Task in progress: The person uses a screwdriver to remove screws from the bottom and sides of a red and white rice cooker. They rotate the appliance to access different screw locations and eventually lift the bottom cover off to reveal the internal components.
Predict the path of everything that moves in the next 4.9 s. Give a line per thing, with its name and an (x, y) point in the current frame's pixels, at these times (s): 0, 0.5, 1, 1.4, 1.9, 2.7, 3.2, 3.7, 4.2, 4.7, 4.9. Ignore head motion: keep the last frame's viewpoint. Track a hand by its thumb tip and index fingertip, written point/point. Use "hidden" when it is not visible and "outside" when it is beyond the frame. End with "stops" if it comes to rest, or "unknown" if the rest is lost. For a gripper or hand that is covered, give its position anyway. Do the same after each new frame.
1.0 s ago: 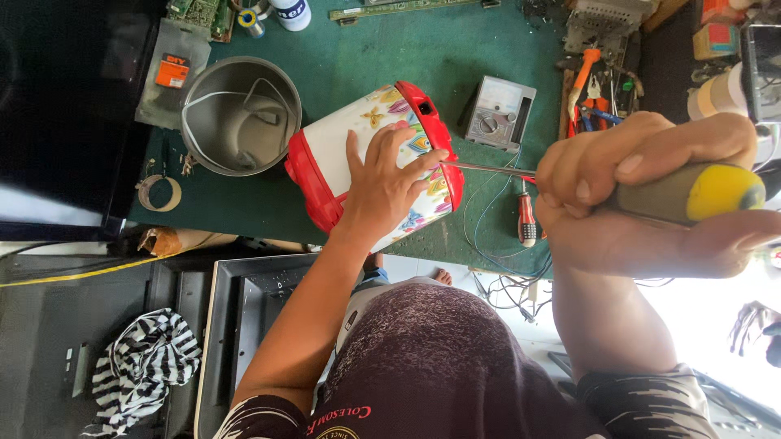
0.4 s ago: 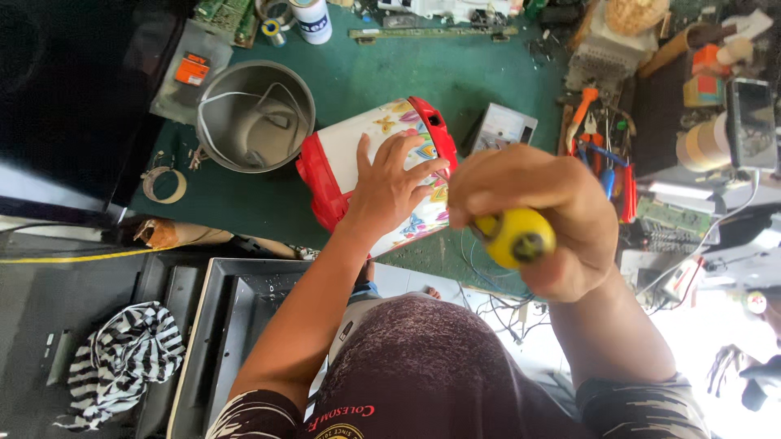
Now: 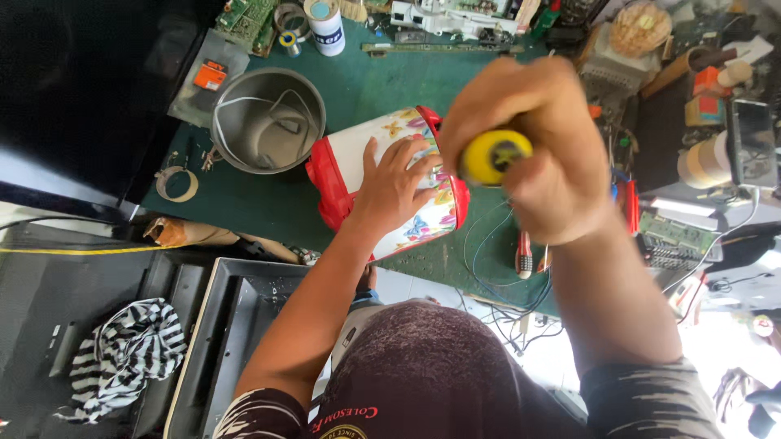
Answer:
long screwdriver with yellow and grey handle: (491, 159) (522, 124) (523, 99) (458, 101) (500, 96) (420, 113) (494, 77) (589, 177) (563, 222) stops
red rice cooker bottom cover: (451, 171) (459, 184) (458, 184) (456, 191) (458, 193) (449, 163) (455, 189) (453, 154) (468, 153) (485, 158) (496, 168)
left hand: (430, 190)/(435, 163) (429, 186)/(423, 165) (430, 184)/(423, 163) (434, 180)/(423, 166) (437, 172)/(428, 161) (427, 169)/(422, 169) (434, 170)/(429, 162) (355, 109)/(357, 101) (268, 138)/(263, 136) (331, 108)/(319, 99) (391, 118)/(354, 95)
right hand: (525, 173)/(448, 147) (516, 140)/(522, 68) (618, 104)/(449, 70) (435, 145)/(447, 133) (446, 134)/(462, 124) (445, 143)/(450, 140) (465, 128)/(471, 129) (583, 208)/(584, 210) (481, 180)/(496, 148) (476, 206)/(514, 166) (480, 216)/(522, 182)

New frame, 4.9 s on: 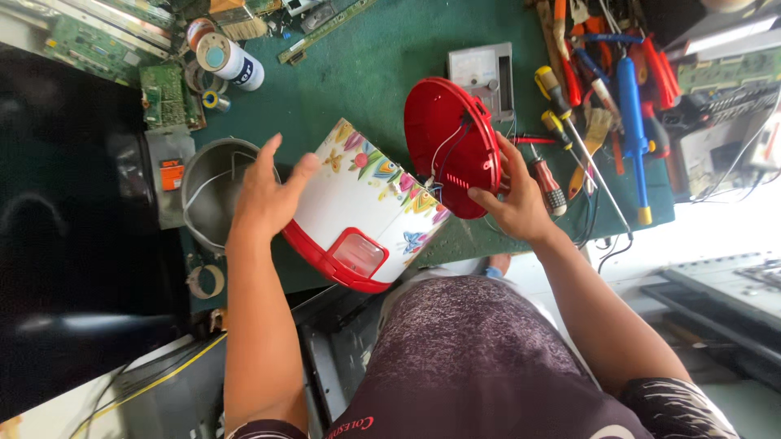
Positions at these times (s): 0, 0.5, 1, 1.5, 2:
red and white floral rice cooker: (361, 207) (375, 220) (383, 230) (393, 193) (402, 199)
red rice cooker bottom cover: (451, 146) (471, 151) (450, 153) (439, 136) (466, 145)
left hand: (316, 155)/(277, 143) (295, 215)/(278, 211) (324, 293)/(287, 258) (398, 269)/(372, 229) (387, 261)/(364, 239)
right hand: (467, 193)/(497, 132) (450, 209)/(467, 187) (469, 218)/(477, 184) (519, 177)/(498, 125) (542, 164)/(520, 140)

